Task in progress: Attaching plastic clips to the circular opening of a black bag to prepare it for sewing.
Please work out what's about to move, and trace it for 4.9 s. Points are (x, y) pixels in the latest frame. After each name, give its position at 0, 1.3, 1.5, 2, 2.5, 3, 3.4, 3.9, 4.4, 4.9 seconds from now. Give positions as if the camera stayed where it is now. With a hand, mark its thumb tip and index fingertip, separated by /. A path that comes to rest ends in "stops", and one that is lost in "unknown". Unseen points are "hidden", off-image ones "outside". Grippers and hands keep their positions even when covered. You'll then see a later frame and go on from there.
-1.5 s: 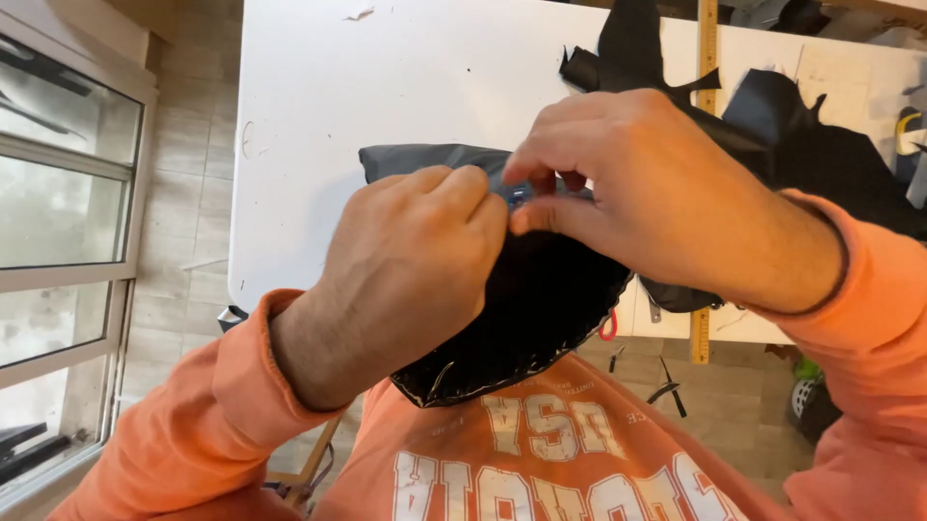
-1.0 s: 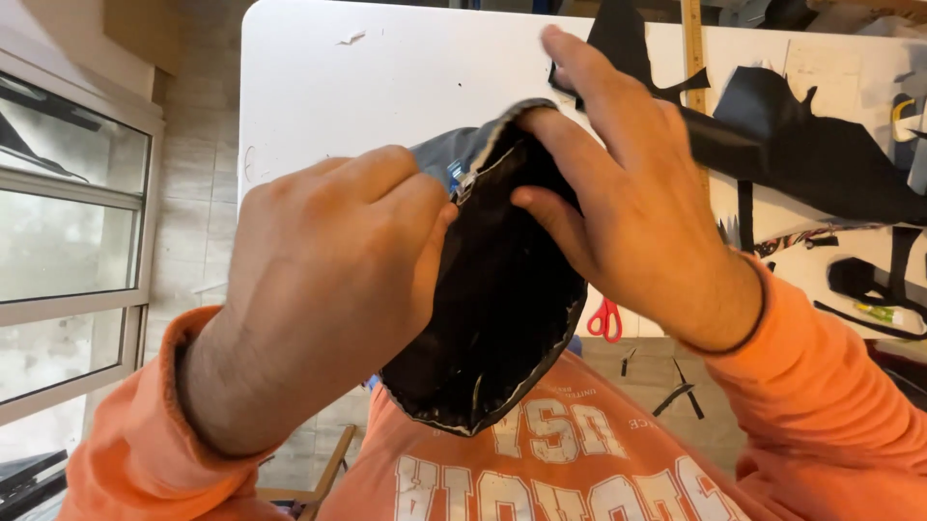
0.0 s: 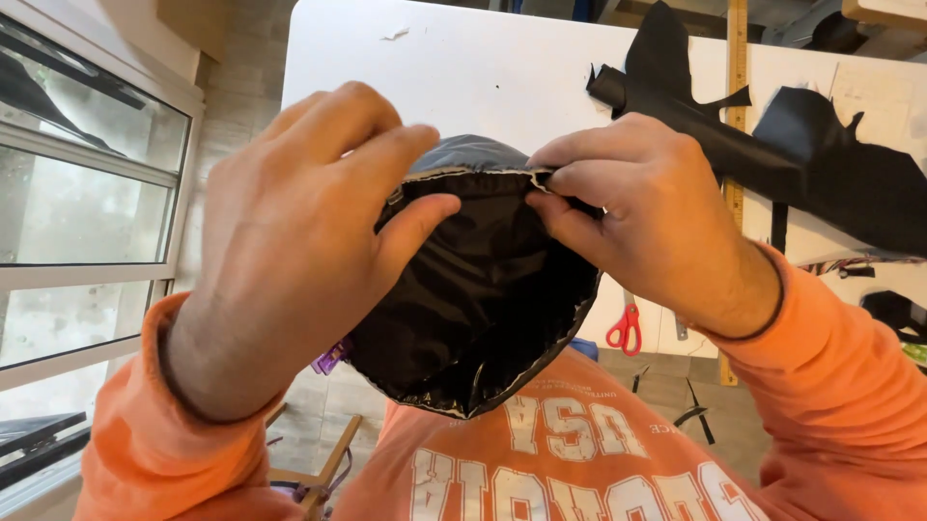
black fabric bag: (471, 275) (484, 257) (492, 255) (520, 269) (503, 296) (478, 287) (431, 210) (358, 244) (413, 396) (413, 365)
blue plastic clip: hidden hidden hidden hidden hidden hidden (363, 53) (451, 261) (536, 463) (513, 463)
blue plastic clip: hidden (583, 220) (584, 219) (672, 109) (536, 183) (533, 139) (472, 41) (469, 280) (467, 503) (442, 494)
left hand: (451, 199)/(426, 142) (424, 174)/(413, 197) (435, 169)/(406, 209) (457, 176)/(456, 209) (490, 188)/(482, 211) (494, 179)/(417, 145) (362, 312)/(307, 284) (243, 105)/(198, 91) (474, 269)/(462, 286) (374, 302)/(385, 237)
right hand: (530, 192)/(557, 199) (591, 230)/(590, 227) (594, 227)/(589, 229) (678, 97)/(683, 91) (547, 172)/(570, 186) (505, 162)/(517, 145) (448, 66)/(466, 62) (506, 270)/(553, 263) (493, 302)/(512, 300) (467, 287)/(486, 294)

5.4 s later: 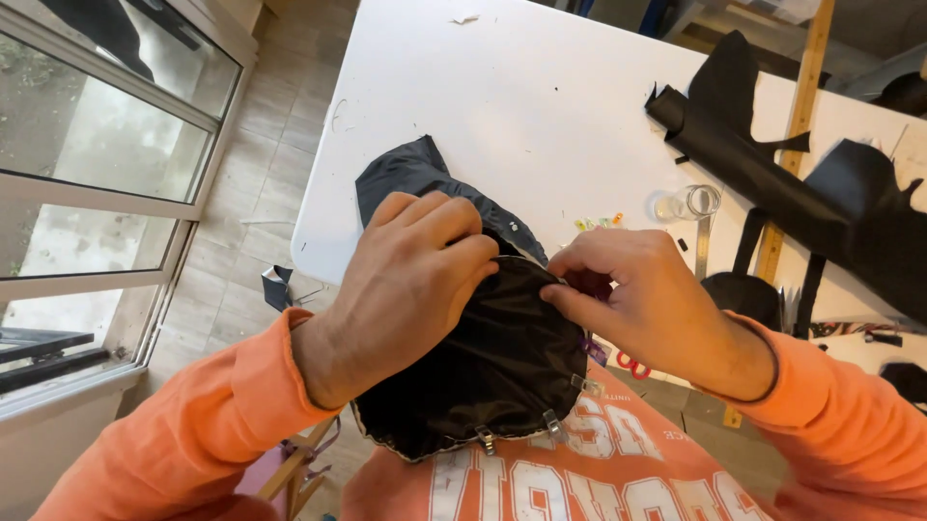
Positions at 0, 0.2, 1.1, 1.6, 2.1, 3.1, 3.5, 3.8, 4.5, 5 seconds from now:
black fabric bag: (478, 333) (486, 327) (509, 305) (565, 276) (576, 261) (540, 322) (530, 320) (509, 288) (453, 282) (498, 263)
blue plastic clip: (555, 426) (558, 424) (578, 412) (618, 408) (635, 389) (589, 413) (589, 411) (591, 407) (423, 407) (489, 397)
blue plastic clip: (487, 440) (492, 435) (512, 421) (561, 412) (581, 397) (531, 421) (530, 423) (528, 421) (365, 351) (419, 367)
blue plastic clip: hidden hidden hidden (639, 245) (634, 258) (587, 286) hidden hidden hidden hidden
left hand: (497, 258)/(474, 270) (486, 253)/(484, 257) (517, 239)/(512, 266) (531, 254)/(522, 284) (546, 251)/(534, 283) (534, 268)/(524, 296) (547, 259)/(535, 278) (495, 355)/(466, 357) (461, 207)/(469, 197) (503, 176)/(453, 155)
right hand: (545, 289)/(556, 287) (551, 293)/(564, 291) (559, 276)/(587, 278) (652, 247)/(644, 237) (638, 261)/(636, 259) (590, 287)/(615, 285) (556, 281)/(577, 277) (562, 258)/(583, 267) (528, 262)/(583, 279) (605, 242)/(638, 269)

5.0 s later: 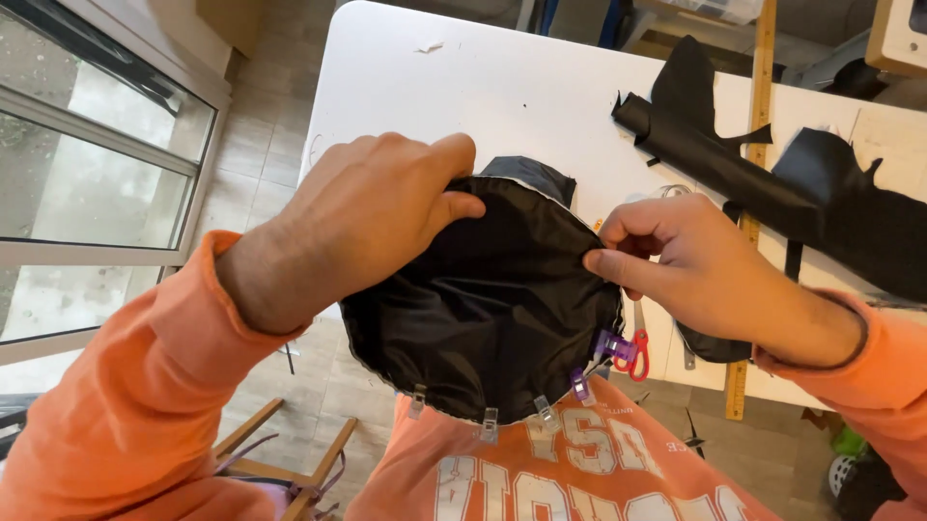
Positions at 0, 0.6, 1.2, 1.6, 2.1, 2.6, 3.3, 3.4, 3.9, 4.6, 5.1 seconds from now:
black fabric bag: (485, 289) (519, 296) (520, 292) (513, 299) (519, 296) (497, 311) (491, 344) (485, 350) (474, 336) (488, 342) (483, 354)
blue plastic clip: (490, 424) (554, 427) (553, 419) (546, 428) (551, 428) (513, 468) hidden hidden hidden (492, 470) (487, 485)
blue plastic clip: (417, 401) (484, 424) (486, 419) (481, 429) (486, 423) (422, 451) (404, 449) (406, 451) (391, 440) (413, 438) (408, 455)
blue plastic clip: hidden hidden hidden hidden hidden hidden (625, 359) (633, 360) (609, 344) hidden hidden
left hand: (481, 205)/(431, 190) (436, 276)/(421, 263) (433, 308)/(405, 311) (469, 248)/(436, 272) (469, 263)/(449, 276) (437, 184)/(417, 193) (526, 237)/(501, 243) (510, 242)/(486, 250) (512, 239)/(468, 236) (507, 226)/(463, 225) (549, 254)/(526, 260)
right hand: (586, 259)/(621, 282) (607, 247)/(623, 268) (599, 246)/(613, 265) (585, 257)/(605, 274) (584, 266)/(601, 285) (604, 255)/(638, 266) (601, 325)/(621, 340) (609, 284)/(607, 300) (567, 282)/(582, 283) (570, 315)/(596, 307) (560, 323)/(595, 319)

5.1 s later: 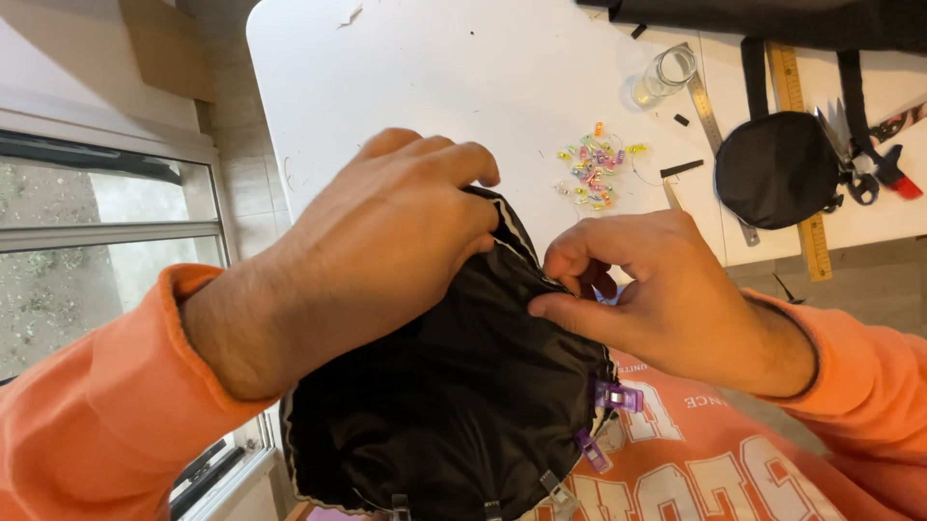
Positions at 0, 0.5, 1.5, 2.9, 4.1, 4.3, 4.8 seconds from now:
black fabric bag: (456, 369) (459, 372) (472, 376) (497, 366) (500, 358) (504, 360) (533, 326)
blue plastic clip: (492, 511) (492, 503) (518, 496) (561, 470) (581, 460) (594, 461) (609, 441)
blue plastic clip: (400, 508) (399, 499) (427, 496) (474, 486) (494, 481) (506, 478) (527, 482)
blue plastic clip: hidden hidden hidden (616, 270) hidden hidden (595, 233)
green plastic clip: hidden hidden hidden (607, 139) (519, 200) hidden hidden
left hand: (492, 234)/(475, 245) (474, 241)/(452, 259) (489, 232)/(468, 259) (486, 217)/(459, 260) (509, 214)/(486, 213) (531, 228)/(519, 230) (481, 227)/(486, 244)
right hand: (531, 304)/(567, 288) (545, 283)/(572, 281) (561, 271)/(573, 274) (613, 136)/(607, 130) (570, 243)/(601, 246) (580, 243)/(607, 252) (648, 145)/(640, 132)

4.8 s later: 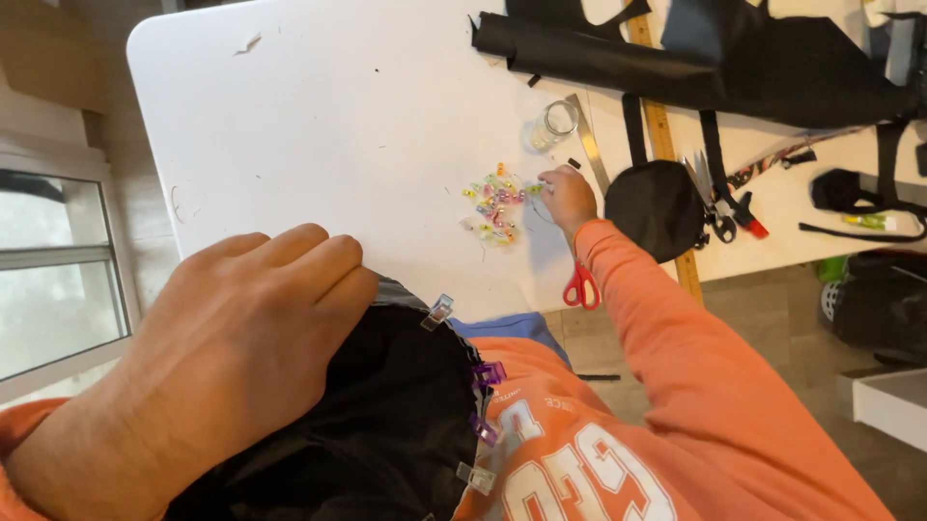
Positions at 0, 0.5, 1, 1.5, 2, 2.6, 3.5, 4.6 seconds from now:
black fabric bag: (369, 412) (361, 437) (364, 452) (347, 483) (317, 459) (172, 512) (320, 432) (348, 421)
blue plastic clip: outside (443, 516) outside outside outside outside outside outside
blue plastic clip: (437, 311) (442, 299) (460, 317) (433, 326) (404, 336) outside (480, 456) (504, 430)
green plastic clip: hidden hidden hidden hidden (304, 296) (318, 385) (448, 333) hidden
yellow plastic clip: (533, 188) (543, 164) (436, 296) (409, 304) (373, 282) (376, 422) (482, 378) (501, 362)
left hand: (319, 308)/(321, 328) (353, 296)/(348, 310) (393, 307)/(377, 312) (377, 336)/(393, 293) (158, 481)/(106, 373) outside (305, 280)/(275, 292) (366, 268)/(336, 263)
right hand: (546, 189)/(539, 176) (549, 163)/(542, 158) (437, 295)/(472, 279) (382, 372)/(404, 317) (339, 303)/(363, 305) (366, 393)/(388, 402) (428, 352)/(442, 300) (416, 300)/(457, 303)

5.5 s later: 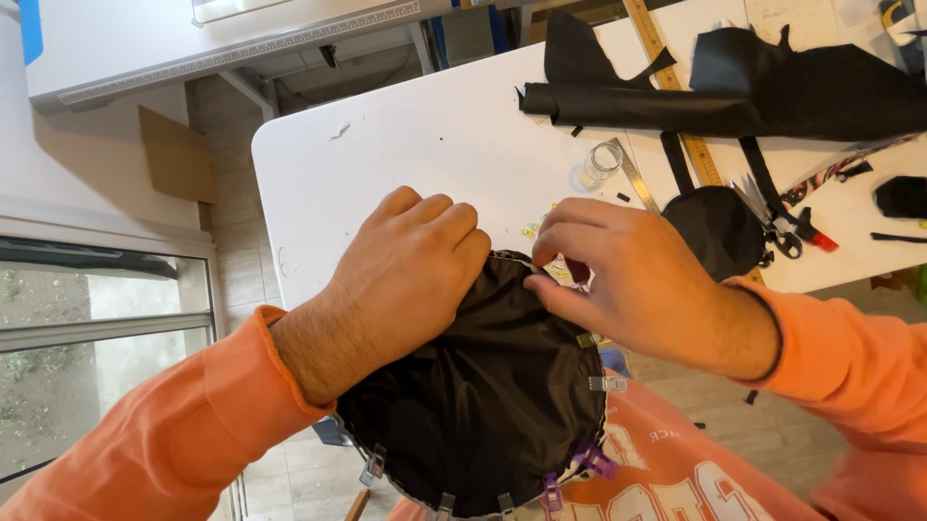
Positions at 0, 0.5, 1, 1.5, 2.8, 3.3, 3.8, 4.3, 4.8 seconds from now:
black fabric bag: (478, 384) (486, 397) (493, 394) (495, 397) (563, 278) (533, 380) (501, 422) (517, 398) (440, 378)
blue plastic clip: (445, 507) (454, 510) (458, 512) (461, 513) hidden (532, 502) outside outside hidden
blue plastic clip: (372, 467) (382, 473) (385, 476) (389, 475) hidden (457, 484) (417, 516) (423, 520) (314, 460)
blue plastic clip: (608, 384) (614, 388) (617, 388) (622, 391) (657, 355) (664, 382) (640, 410) (634, 410) (575, 434)
green plastic clip: hidden hidden hidden hidden (607, 294) (619, 302) (599, 325) (588, 326) (564, 335)
yellow plastic clip: (589, 340) (595, 346) (599, 345) (605, 348) (635, 324) (646, 339) (624, 365) (619, 365) (575, 384)
yellow plastic clip: hidden hidden hidden hidden (589, 230) (597, 205) (520, 290) (517, 273) hidden
left hand: (464, 249)/(458, 266) (501, 251)/(491, 266) (493, 244)/(483, 272) (494, 241)/(483, 277) (521, 251)/(487, 289) (509, 248)/(493, 287) (497, 267)/(484, 300) (438, 509)/(422, 473) outside
right hand: (531, 279)/(543, 270) (543, 283)/(556, 287) (544, 283)/(554, 283) (554, 285)/(562, 286) (588, 230)/(590, 234) (603, 201)/(605, 195) (526, 272)/(544, 269) (498, 300)/(496, 285) (485, 223)/(504, 232)

